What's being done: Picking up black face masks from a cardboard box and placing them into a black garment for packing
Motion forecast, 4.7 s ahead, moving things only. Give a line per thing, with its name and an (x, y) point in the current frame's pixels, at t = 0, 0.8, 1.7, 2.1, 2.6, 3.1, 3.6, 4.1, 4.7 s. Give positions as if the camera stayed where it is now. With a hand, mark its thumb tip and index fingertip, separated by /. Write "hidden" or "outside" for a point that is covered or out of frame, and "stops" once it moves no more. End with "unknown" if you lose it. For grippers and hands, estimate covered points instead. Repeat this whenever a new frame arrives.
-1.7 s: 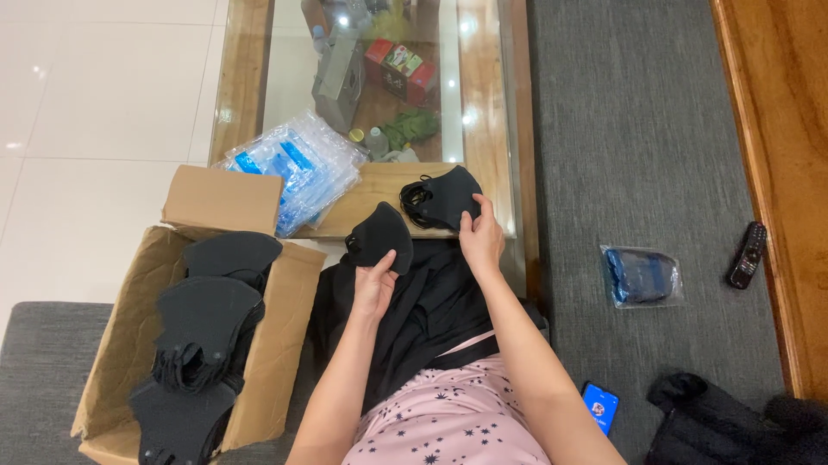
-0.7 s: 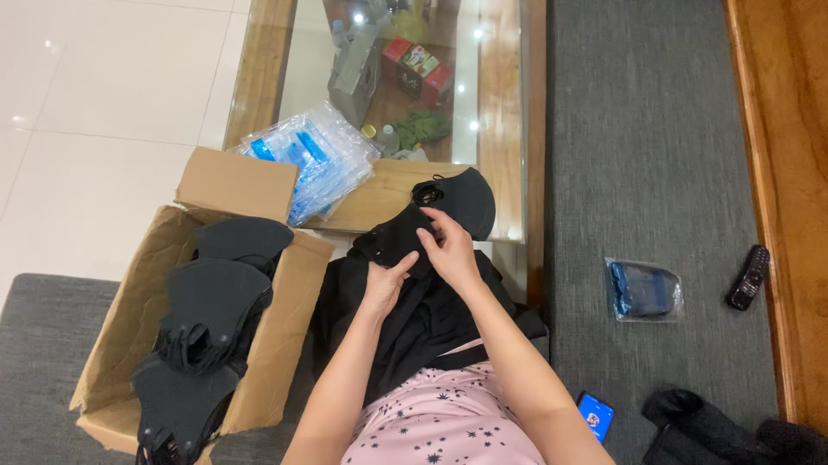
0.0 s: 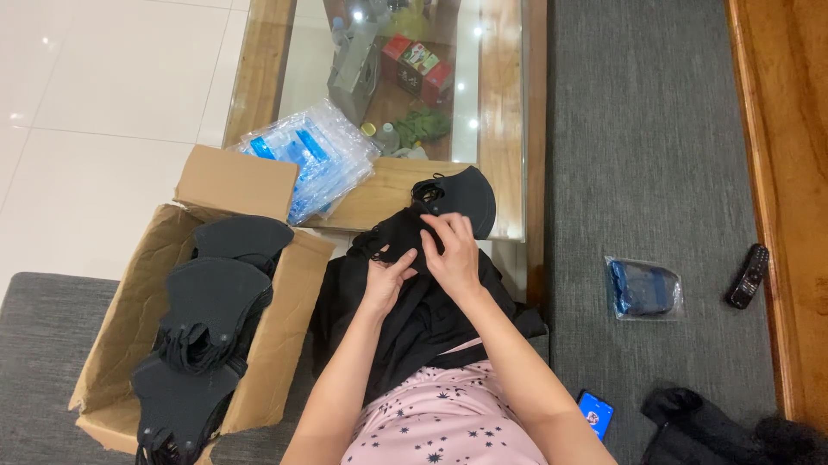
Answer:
black face mask: hidden (436, 194) (463, 199) (461, 198) (461, 196) (461, 196) hidden hidden hidden
black face mask: hidden hidden hidden hidden hidden (405, 226) (444, 191) (461, 200) (463, 199)
right hand: (424, 230)/(421, 215) (456, 215)/(454, 210) (481, 218)/(485, 203) (476, 218)/(482, 201) (434, 226)/(432, 216) (421, 245)/(419, 237) (465, 211)/(469, 207) (480, 215)/(488, 204) (481, 215)/(492, 200)

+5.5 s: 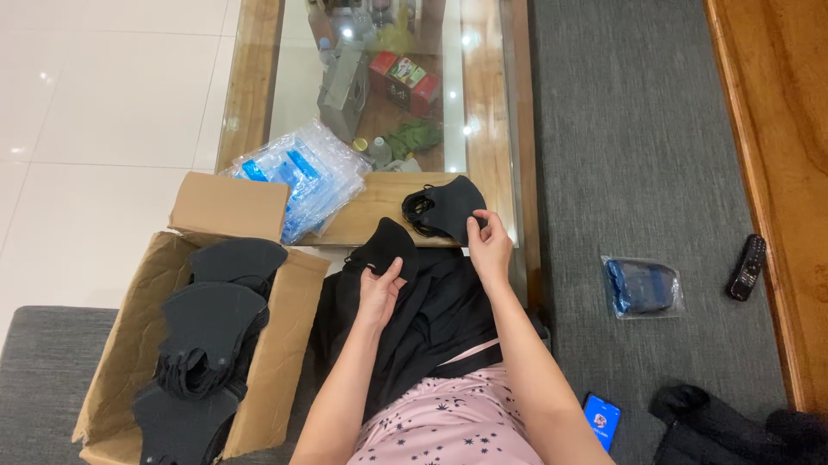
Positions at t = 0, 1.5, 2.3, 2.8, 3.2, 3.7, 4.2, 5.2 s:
stack of black face masks: (446, 211) (453, 208) (441, 215) (441, 211) (441, 212) (439, 211) (443, 213) (432, 219)
left hand: (401, 260)/(395, 248) (404, 257)/(397, 240) (429, 229)/(433, 185) (431, 221)/(439, 196) (429, 223)/(438, 198) (425, 227)/(438, 194) (420, 219)/(443, 191) (417, 196)/(409, 193)
right hand: (471, 221)/(474, 217) (464, 219)/(497, 201) (437, 233)/(449, 203) (444, 228)/(448, 199) (445, 231)/(449, 199) (445, 229)/(445, 199) (449, 228)/(449, 204) (439, 226)/(440, 210)

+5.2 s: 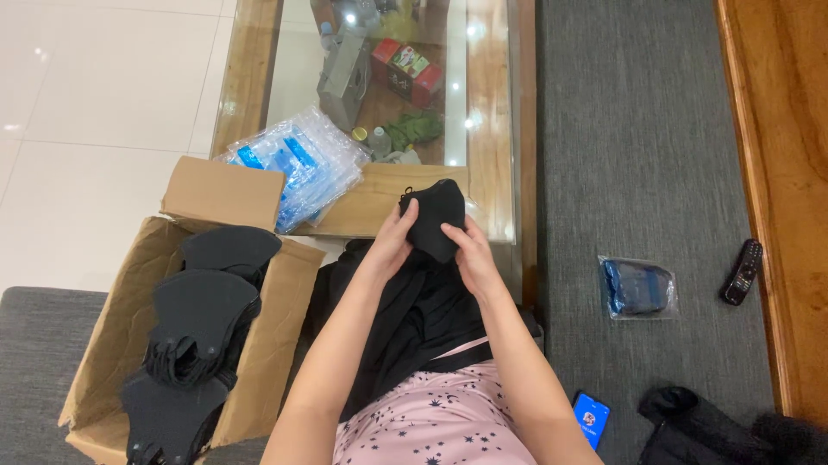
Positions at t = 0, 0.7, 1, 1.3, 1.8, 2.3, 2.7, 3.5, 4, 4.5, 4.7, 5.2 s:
stack of black face masks: (435, 218) (427, 215) (428, 207) (448, 204) (447, 202) (465, 207) (445, 212) (445, 212) (440, 216) (442, 212) (437, 233) (422, 224)
clear plastic bag with blue print: hidden hidden hidden (302, 152) (299, 165) (384, 196) (392, 193) (422, 185) (419, 202) (441, 210) (438, 232) (419, 227)
left hand: (420, 194)/(411, 190) (420, 202)/(423, 200) (417, 200)/(431, 201) (344, 183)/(322, 149) (330, 187)/(325, 191) (410, 221)/(404, 213) (409, 212)/(409, 213) (409, 220)/(371, 205) (419, 226)/(415, 219) (439, 242)/(432, 221) (418, 239)/(413, 216) (415, 235)/(404, 209)
right hand: (441, 225)/(442, 208) (433, 223)/(442, 204) (436, 213)/(445, 207) (455, 207)/(463, 203) (452, 205)/(461, 204) (470, 209)/(479, 207) (446, 217)/(461, 201) (448, 212)/(460, 199) (462, 201)/(460, 200) (440, 220)/(455, 198) (433, 246)/(442, 208) (422, 234)/(447, 203)

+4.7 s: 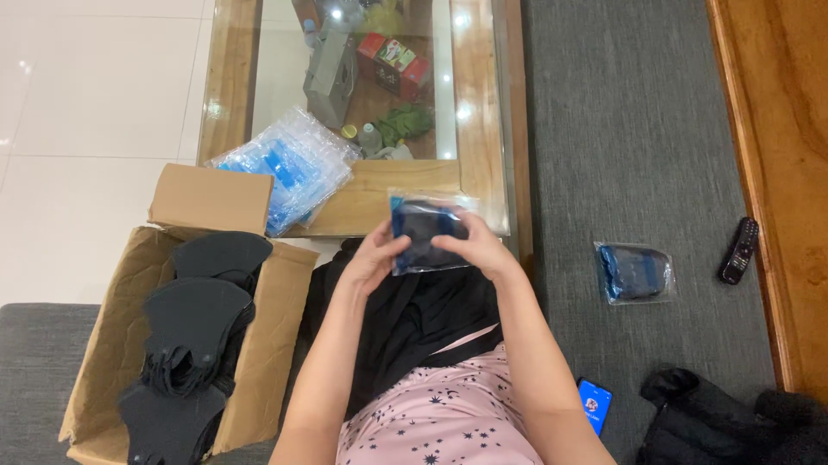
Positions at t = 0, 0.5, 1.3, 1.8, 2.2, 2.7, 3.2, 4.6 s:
stack of black face masks: (428, 234) (413, 226) (531, 177) (620, 225) (626, 229) stops
clear plastic bag with blue print: (430, 232) (410, 228) (530, 171) (619, 224) stops
thick bunch of black face masks: (195, 323) (195, 323) (195, 323) (195, 323) (195, 323) (195, 323) (195, 323) (305, 237)
left hand: (411, 240)/(405, 217) (408, 236)/(396, 211) (380, 242)/(366, 223) (382, 242)/(373, 228) (382, 241)/(373, 226) (393, 267)/(389, 246) (200, 302)/(191, 288) (299, 258)/(277, 235)
right hand: (426, 247)/(433, 208) (414, 235)/(438, 203) (526, 190)/(556, 186) (616, 239)/(658, 243) (575, 259)/(583, 240) (535, 249)/(549, 231) (445, 289)/(436, 279) (408, 281)/(404, 260)

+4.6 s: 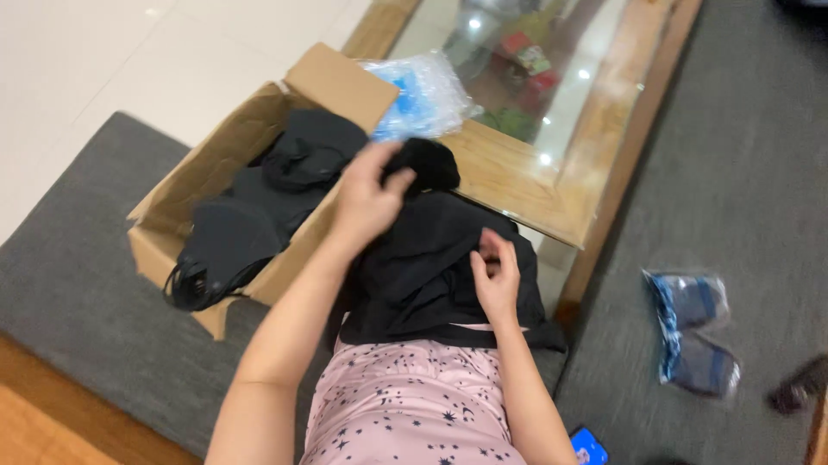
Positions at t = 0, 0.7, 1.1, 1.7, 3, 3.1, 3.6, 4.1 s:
thick bunch of black face masks: (420, 165) (509, 196) (510, 190) (487, 201) (471, 195) stops
left hand: (411, 178)/(403, 150) (507, 207)/(520, 174) (505, 201)/(509, 156) (489, 218)/(477, 203) (477, 218)/(471, 202) (480, 218)/(473, 202) (486, 217)/(477, 194) (486, 216)/(480, 195)
right hand: (477, 254)/(482, 234) (514, 210)/(525, 186) (512, 201)/(527, 185) (506, 211)/(541, 193) (563, 217)/(564, 220) (566, 220)/(566, 222) (550, 222)/(559, 207) (546, 222)/(557, 208)

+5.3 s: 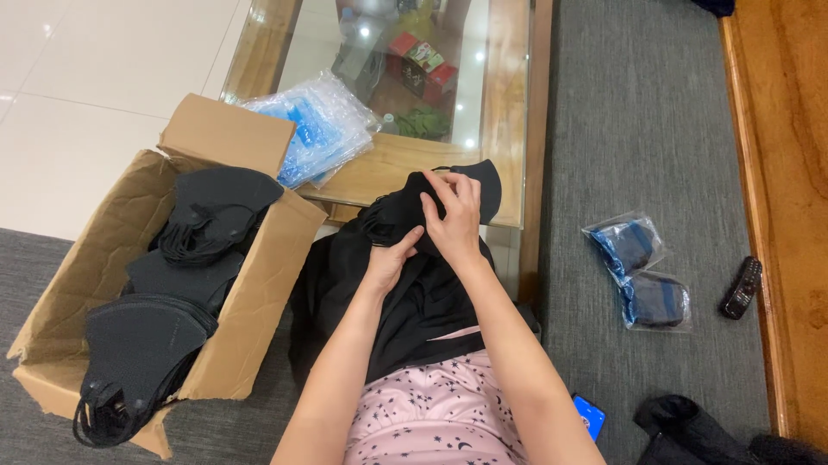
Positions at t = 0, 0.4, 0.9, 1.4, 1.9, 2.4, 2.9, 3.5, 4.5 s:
black face mask: hidden hidden (423, 191) (447, 183) (479, 185) (477, 186) (488, 181) stops
right hand: (422, 193)/(423, 172) (420, 189)/(417, 177) (439, 221)/(437, 213) (464, 204)/(471, 202) (495, 203)/(501, 201) (482, 212)/(492, 198) (450, 196)/(450, 178) (417, 195)/(418, 184) (468, 202)/(470, 200)

